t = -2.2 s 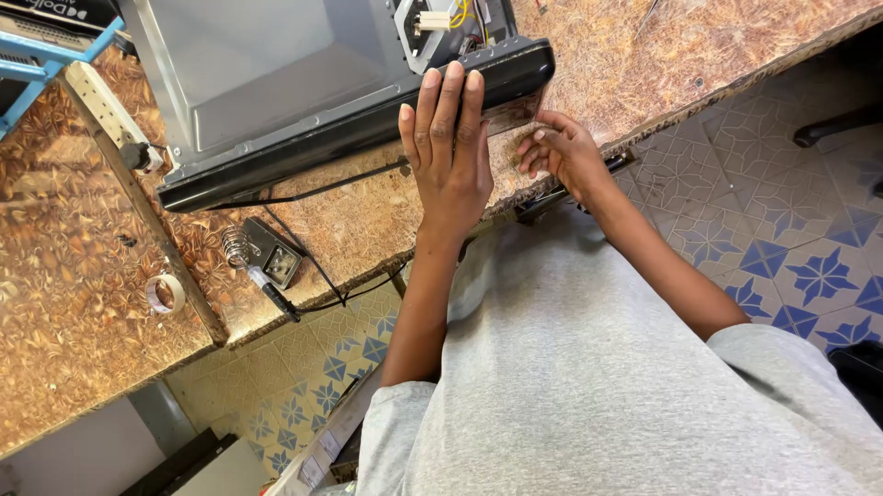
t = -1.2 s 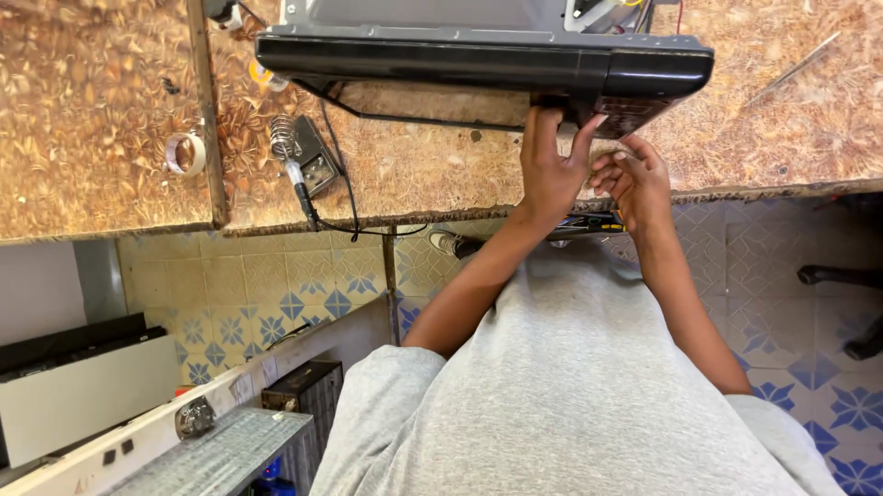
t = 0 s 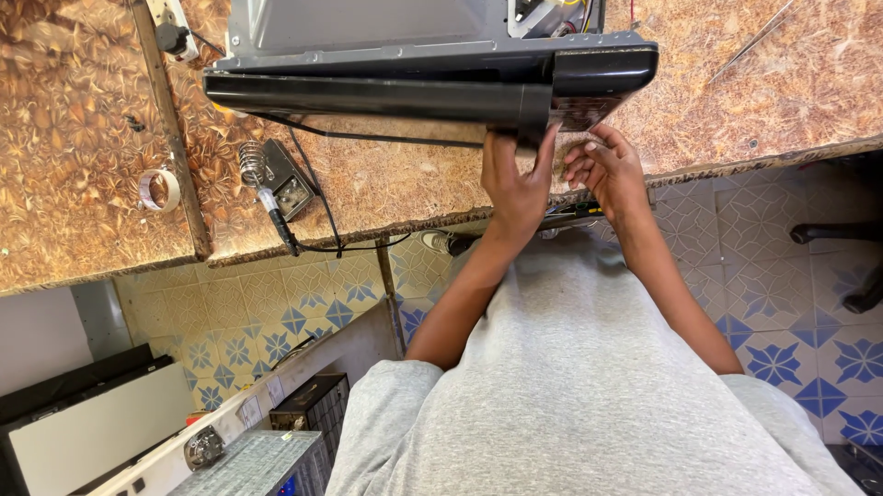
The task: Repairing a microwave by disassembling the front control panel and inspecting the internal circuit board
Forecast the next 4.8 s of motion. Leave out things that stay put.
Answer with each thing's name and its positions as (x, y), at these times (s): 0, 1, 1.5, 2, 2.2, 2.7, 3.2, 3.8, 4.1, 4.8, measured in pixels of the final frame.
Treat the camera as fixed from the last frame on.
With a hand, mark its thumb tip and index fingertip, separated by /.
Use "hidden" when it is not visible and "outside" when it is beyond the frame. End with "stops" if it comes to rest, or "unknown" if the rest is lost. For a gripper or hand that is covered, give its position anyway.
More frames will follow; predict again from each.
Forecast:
black microwave door: (381, 107) (353, 181) (363, 176) (379, 128) stops
black control panel with circuit board: (600, 80) (600, 80) (600, 80) (600, 80) (600, 80) (595, 81) (591, 95) (598, 92) (591, 103) (592, 108)
left hand: (553, 137)/(532, 131) (528, 267)/(533, 243) (561, 199)/(541, 161) (581, 170)/(549, 152) (647, 116)/(538, 90) (640, 99)/(542, 86) (642, 99)/(550, 81) (650, 93)/(553, 79) stops
right hand: (589, 147)/(586, 126) (588, 142)/(590, 122) (588, 149)/(590, 130) (579, 153)/(564, 137) (586, 142)/(568, 147) (600, 136)/(590, 152) (600, 138)/(593, 138) (614, 147)/(593, 132) (605, 137)/(589, 128) (601, 133)/(589, 134)

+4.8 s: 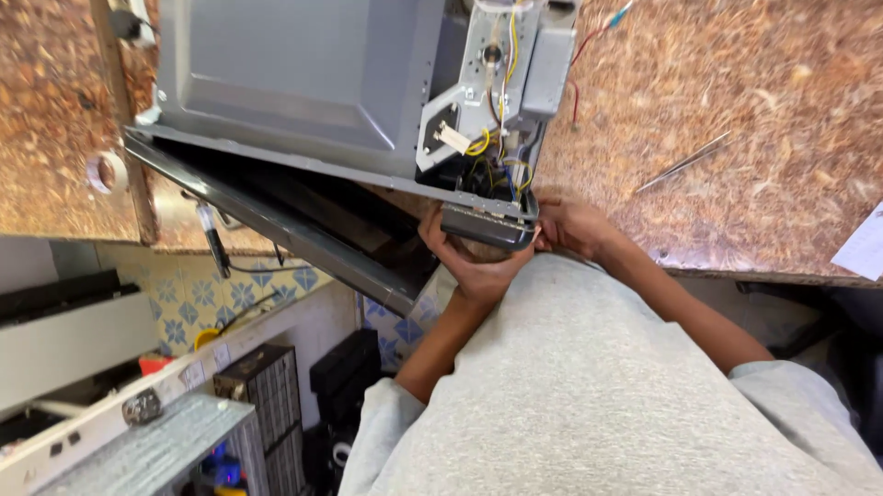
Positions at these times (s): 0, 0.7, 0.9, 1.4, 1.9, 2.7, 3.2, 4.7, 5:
black control panel with circuit board: (487, 227) (492, 217) (489, 217) (491, 185) (483, 176) (472, 156) (483, 185) (486, 232) (482, 231)
left hand: (534, 229)/(443, 212) (544, 237)/(430, 218) (537, 233)/(424, 224) (529, 224)/(423, 221) (538, 232)/(424, 218) (528, 227)/(425, 207) (535, 232)/(428, 216) stops
right hand: (529, 211)/(519, 208) (537, 211)/(511, 209) (536, 211)/(509, 205) (531, 200)/(543, 221) (499, 168)/(511, 182) (518, 174)/(505, 165) (515, 177)/(498, 184) (521, 204)/(505, 206) (515, 196)/(506, 196)

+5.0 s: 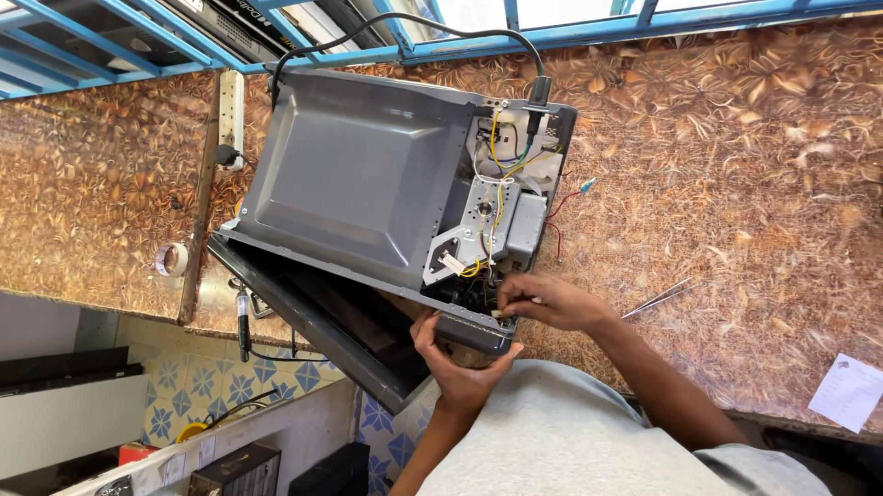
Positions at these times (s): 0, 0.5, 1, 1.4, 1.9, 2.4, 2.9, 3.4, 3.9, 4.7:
black control panel with circuit board: (473, 332) (471, 333) (476, 330) (482, 324) (487, 334) (492, 338) (478, 350) (462, 352) (454, 343) (456, 340)
left hand: (516, 346)/(437, 317) (514, 338)/(432, 316) (519, 338)/(437, 311) (520, 342)/(435, 310) (520, 348)/(436, 314) (511, 342)/(436, 318) (510, 352)/(429, 332) (492, 372)/(409, 349) (489, 368)/(409, 345) (488, 360)/(415, 338)
right hand: (508, 309)/(501, 309) (517, 294)/(507, 289) (542, 303)/(536, 337) (535, 328)/(520, 316) (520, 327)/(506, 312) (520, 326)/(514, 315) (513, 339)/(511, 333) (503, 334)/(505, 335) (509, 295)/(503, 300) (489, 293)/(505, 310)

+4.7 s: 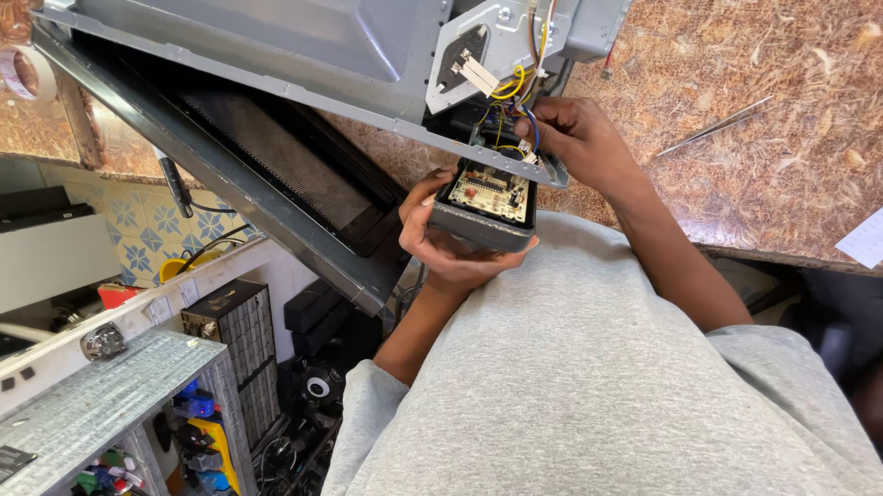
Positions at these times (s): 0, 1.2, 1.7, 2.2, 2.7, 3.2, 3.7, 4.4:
left hand: (528, 226)/(430, 200) (540, 216)/(445, 181) (541, 217)/(441, 172) (537, 218)/(438, 177) (537, 221)/(439, 182) (537, 227)/(439, 187) (536, 226)/(436, 186) (534, 218)/(430, 179)
right hand: (517, 125)/(536, 150) (509, 119)/(543, 142) (537, 144)/(532, 142) (536, 142)/(529, 150) (546, 140)/(550, 160) (544, 153)/(551, 151) (544, 143)/(548, 153) (537, 143)/(514, 143)

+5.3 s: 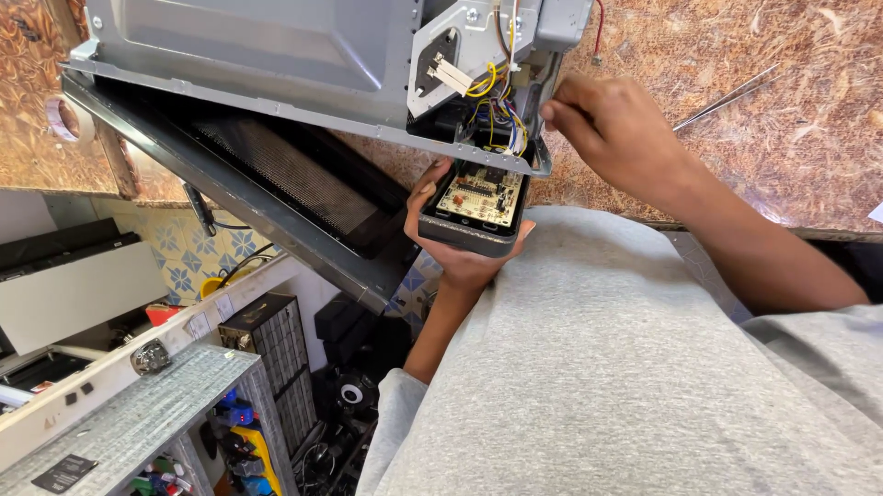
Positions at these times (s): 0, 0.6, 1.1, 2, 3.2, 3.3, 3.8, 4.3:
wire bundle with white connectors: (510, 124) (510, 124) (507, 123) (521, 125) (508, 125) (507, 126) (514, 131) (535, 124)
left hand: (533, 226)/(432, 192) (532, 238)/(432, 201) (529, 232)/(433, 196) (546, 236)/(444, 189) (540, 227)/(432, 196) (529, 218)/(433, 190) (528, 216)/(432, 182) (530, 258)/(429, 214)
right hand: (545, 105)/(562, 129) (528, 133)/(528, 141) (507, 147)/(547, 145) (510, 119)/(527, 136) (510, 142)/(525, 151) (512, 138)/(532, 155) (495, 129)/(542, 143) (533, 99)/(531, 127)

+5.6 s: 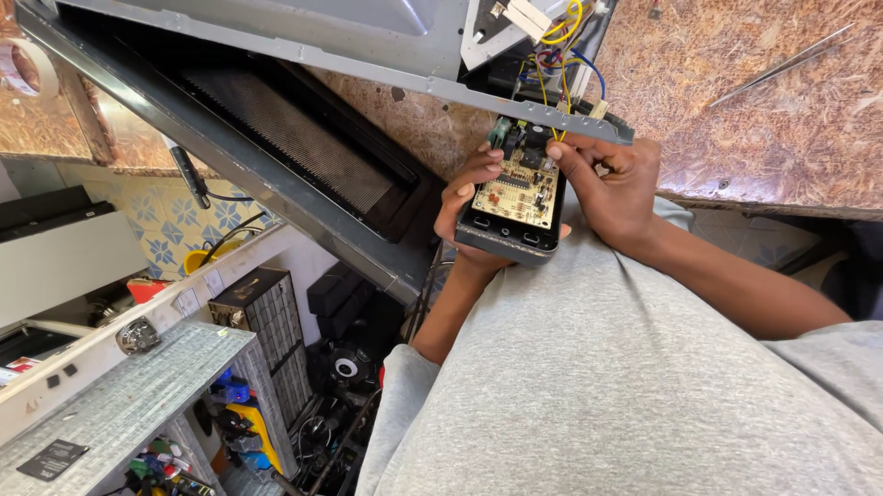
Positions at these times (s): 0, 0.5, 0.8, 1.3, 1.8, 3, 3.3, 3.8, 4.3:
black control panel with circuit board: (516, 193) (513, 189) (514, 187) (512, 180) (510, 169) (529, 171) (532, 178) (557, 156) (495, 166)
left hand: (534, 235)/(462, 189) (539, 266)/(469, 202) (530, 243)/(486, 187) (529, 219)/(467, 163) (540, 267)/(458, 159) (576, 202)/(466, 148) (562, 200)/(485, 150) (552, 193)/(513, 146) (527, 195)/(513, 167)
right hand: (549, 146)/(551, 146) (593, 129)/(603, 154) (590, 130)/(602, 136) (566, 139)/(582, 118) (565, 136)/(578, 129) (574, 146)/(597, 132) (579, 147)/(596, 131) (586, 158)/(590, 153) (582, 180)/(601, 165)

